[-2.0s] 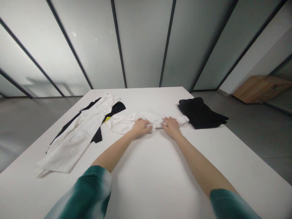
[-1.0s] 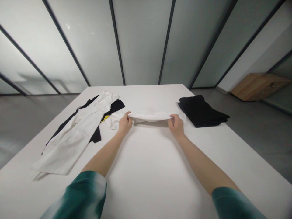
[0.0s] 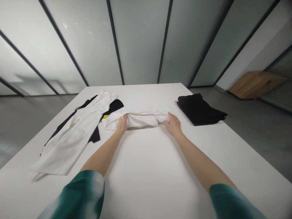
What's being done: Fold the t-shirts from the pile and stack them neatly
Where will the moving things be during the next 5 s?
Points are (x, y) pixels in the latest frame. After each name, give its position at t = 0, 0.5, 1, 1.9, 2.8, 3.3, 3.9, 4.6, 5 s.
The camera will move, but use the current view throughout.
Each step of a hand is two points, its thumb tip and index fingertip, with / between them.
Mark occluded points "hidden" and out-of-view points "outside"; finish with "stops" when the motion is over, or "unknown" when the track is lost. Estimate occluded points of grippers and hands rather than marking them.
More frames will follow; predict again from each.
white t-shirt: (142, 119) (145, 118) (144, 121) (140, 118) (145, 118) (139, 116) (141, 130) (145, 114) (145, 120)
left hand: (125, 114)/(127, 114) (139, 127)/(140, 121) (136, 121)/(141, 124) (134, 122)/(134, 117) (139, 121)/(138, 123) (144, 125)/(142, 125) (130, 113)/(137, 118) (112, 108)/(116, 108) (128, 116)/(128, 119)
right hand: (165, 121)/(167, 114) (175, 116)/(177, 114) (181, 112)/(178, 117) (163, 122)/(160, 120) (167, 121)/(166, 119) (144, 138)/(139, 137) (153, 124)/(152, 116) (185, 95)/(184, 95) (172, 112)/(170, 109)

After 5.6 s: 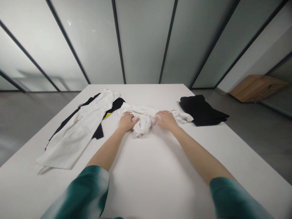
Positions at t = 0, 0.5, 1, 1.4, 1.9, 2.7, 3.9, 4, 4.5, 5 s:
white t-shirt: (146, 119) (142, 123) (150, 138) (149, 138) (150, 139) (152, 125) (149, 117) (148, 117) (153, 118) (152, 120)
left hand: (138, 118)/(134, 118) (137, 119)/(136, 116) (144, 121)/(143, 116) (135, 115)/(133, 118) (135, 121)/(135, 120) (132, 91)/(130, 95) (125, 120)/(125, 113) (126, 120)/(126, 116) (129, 133)/(129, 124) (139, 124)/(136, 117)
right hand: (156, 119)/(155, 117) (142, 140)/(143, 137) (159, 118)/(157, 113) (163, 117)/(164, 116) (163, 117)/(162, 116) (177, 93)/(175, 93) (168, 127)/(167, 121) (168, 128)/(166, 123) (191, 139)/(187, 132) (168, 126)/(167, 121)

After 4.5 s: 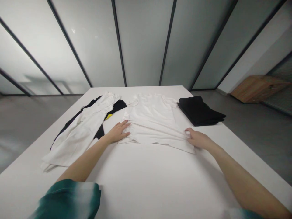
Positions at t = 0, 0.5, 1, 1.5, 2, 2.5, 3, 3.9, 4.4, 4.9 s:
white t-shirt: (152, 119) (151, 121) (148, 122) (150, 131) (149, 131) (152, 135) (153, 136) (152, 135) (149, 136) (149, 136)
left hand: (129, 133)/(129, 125) (138, 125)/(135, 118) unknown
right hand: (189, 139)/(185, 132) (167, 127)/(166, 122) (159, 129)/(161, 121) (163, 132)/(164, 126) (160, 126)/(162, 119) (170, 115)/(169, 113) (175, 110)/(177, 109) (175, 107)/(176, 107) (156, 113)/(157, 114) (161, 111)/(160, 109)

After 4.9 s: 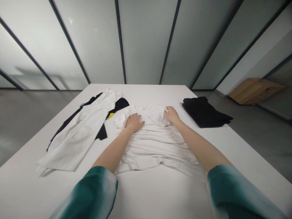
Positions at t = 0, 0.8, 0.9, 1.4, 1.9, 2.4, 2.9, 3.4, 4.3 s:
white t-shirt: (153, 137) (151, 137) (151, 137) (152, 134) (152, 135) (147, 134) stops
left hand: (143, 122)/(140, 116) (144, 122)/(141, 116) (144, 122)/(141, 116) (144, 121)/(141, 118) (144, 122)/(142, 116) (125, 116)/(118, 112) (109, 108)/(107, 107) (106, 106)/(103, 102) (103, 105)/(104, 106)
right hand: (165, 111)/(164, 109) (152, 121)/(154, 114) (152, 120)/(154, 113) (157, 116)/(158, 110) (160, 123)/(159, 120) (160, 125)/(159, 120) (161, 125)/(159, 120) unknown

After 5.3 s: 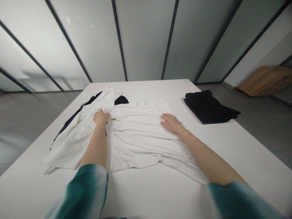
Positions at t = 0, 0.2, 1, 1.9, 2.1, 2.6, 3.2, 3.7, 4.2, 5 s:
white t-shirt: (146, 133) (146, 132) (148, 132) (150, 131) (151, 132) (150, 132) (150, 128) (151, 125) (151, 123) (150, 122)
left hand: (109, 114)/(105, 112) (106, 107)/(105, 105) (139, 110)/(140, 110) (140, 114)/(134, 108) (140, 108)/(136, 106) (141, 105)/(138, 103) (141, 111)/(137, 106) (142, 105)/(137, 100) (133, 129)/(130, 120) (126, 125)/(126, 121)
right hand: (161, 123)/(160, 117) (161, 122)/(160, 117) (161, 122)/(159, 117) (160, 118)/(160, 114) (163, 108)/(162, 107) (157, 104)/(159, 103) (157, 110)/(159, 106) (157, 106)/(159, 101) (171, 129)/(171, 121) (179, 123)/(177, 119)

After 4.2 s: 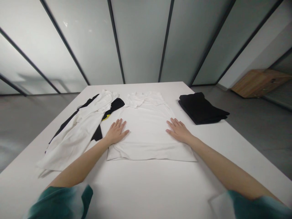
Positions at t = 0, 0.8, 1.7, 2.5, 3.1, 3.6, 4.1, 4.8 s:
white t-shirt: (147, 125) (146, 124) (146, 122) (145, 115) (145, 110) (146, 120) (148, 122) (148, 123)
left hand: (128, 131)/(126, 122) (122, 127)/(122, 123) (126, 130)/(123, 130) (121, 129)/(124, 127) (126, 111)/(127, 110) (126, 128)/(128, 125) (124, 110)/(122, 109) (120, 112)/(117, 106)
right hand: (166, 130)/(166, 122) (174, 124)/(172, 120) (168, 131)/(169, 129) (173, 129)/(169, 125) (167, 110)/(164, 109) (170, 128)/(166, 125) (172, 107)/(171, 105) (173, 113)/(169, 109)

